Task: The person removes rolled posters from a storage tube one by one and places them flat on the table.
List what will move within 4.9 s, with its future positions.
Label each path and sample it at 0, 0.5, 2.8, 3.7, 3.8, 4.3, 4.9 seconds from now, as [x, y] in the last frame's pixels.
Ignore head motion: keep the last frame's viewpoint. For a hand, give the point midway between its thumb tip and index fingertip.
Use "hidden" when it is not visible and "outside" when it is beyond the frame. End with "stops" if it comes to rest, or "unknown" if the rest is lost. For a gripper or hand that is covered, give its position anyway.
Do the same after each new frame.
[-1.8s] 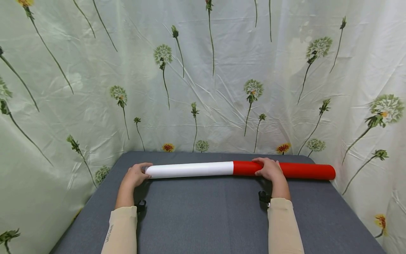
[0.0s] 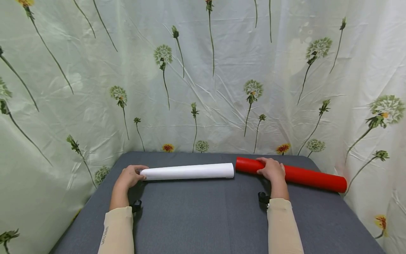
red storage tube: [290, 174] [289, 179] [279, 184] [263, 173] [261, 171] [252, 166] [243, 162]
white-backed colorful poster: [187, 172] [190, 179] [196, 188] [205, 185] [205, 185] [210, 185] [219, 184]
left hand: [143, 174] [146, 176] [151, 178] [159, 179] [160, 179] [164, 180] [172, 180]
right hand: [257, 167] [256, 165] [303, 197] [285, 182] [282, 180] [270, 171] [260, 167]

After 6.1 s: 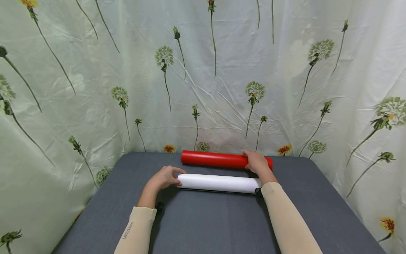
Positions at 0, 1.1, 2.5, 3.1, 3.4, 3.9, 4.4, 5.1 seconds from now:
red storage tube: [226, 161] [222, 159] [229, 152] stops
left hand: [181, 181] [181, 180] [190, 172] [196, 180] [196, 185] [199, 193] [213, 205] [228, 208]
right hand: [243, 162] [241, 159] [244, 182] [244, 182] [243, 180] [240, 174] [236, 173] [230, 178]

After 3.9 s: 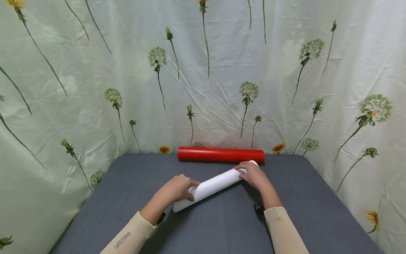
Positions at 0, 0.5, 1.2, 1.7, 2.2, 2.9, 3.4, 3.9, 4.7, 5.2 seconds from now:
white-backed colorful poster: [217, 184] [219, 189] stops
left hand: [195, 195] [209, 206] [225, 208] [222, 207] [225, 195] [226, 200] [225, 201] [222, 200] stops
right hand: [236, 174] [232, 172] [226, 178] [225, 187] [224, 187] [225, 187] [226, 187] [227, 187] [229, 187] [231, 187]

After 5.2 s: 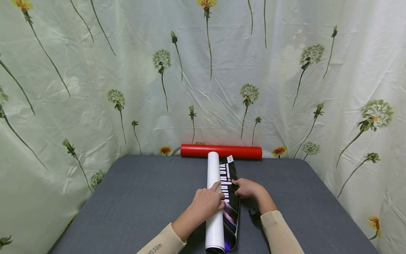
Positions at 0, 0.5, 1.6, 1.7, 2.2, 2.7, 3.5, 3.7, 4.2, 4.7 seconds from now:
left hand: [222, 203] [221, 203] [221, 203] [221, 203] [217, 203] [216, 203] [217, 202] [217, 203] [216, 201] [212, 200]

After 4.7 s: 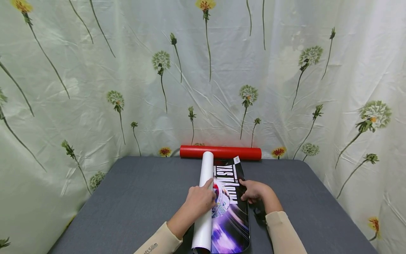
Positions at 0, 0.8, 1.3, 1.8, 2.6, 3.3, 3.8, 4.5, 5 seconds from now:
left hand: [211, 202] [209, 202] [209, 201] [208, 201] [206, 199] [207, 195] [207, 196] [203, 196] [201, 198]

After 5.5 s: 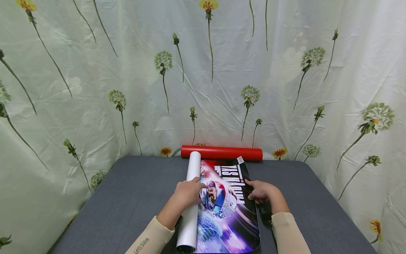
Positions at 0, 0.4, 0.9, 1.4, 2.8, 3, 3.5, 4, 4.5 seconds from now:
left hand: [202, 197] [201, 197] [199, 197] [200, 196] [194, 194] [191, 194] [190, 196] stops
right hand: [245, 191] [246, 191] [246, 191] [247, 191] [250, 191] [251, 191] [254, 191] [256, 191] [258, 191]

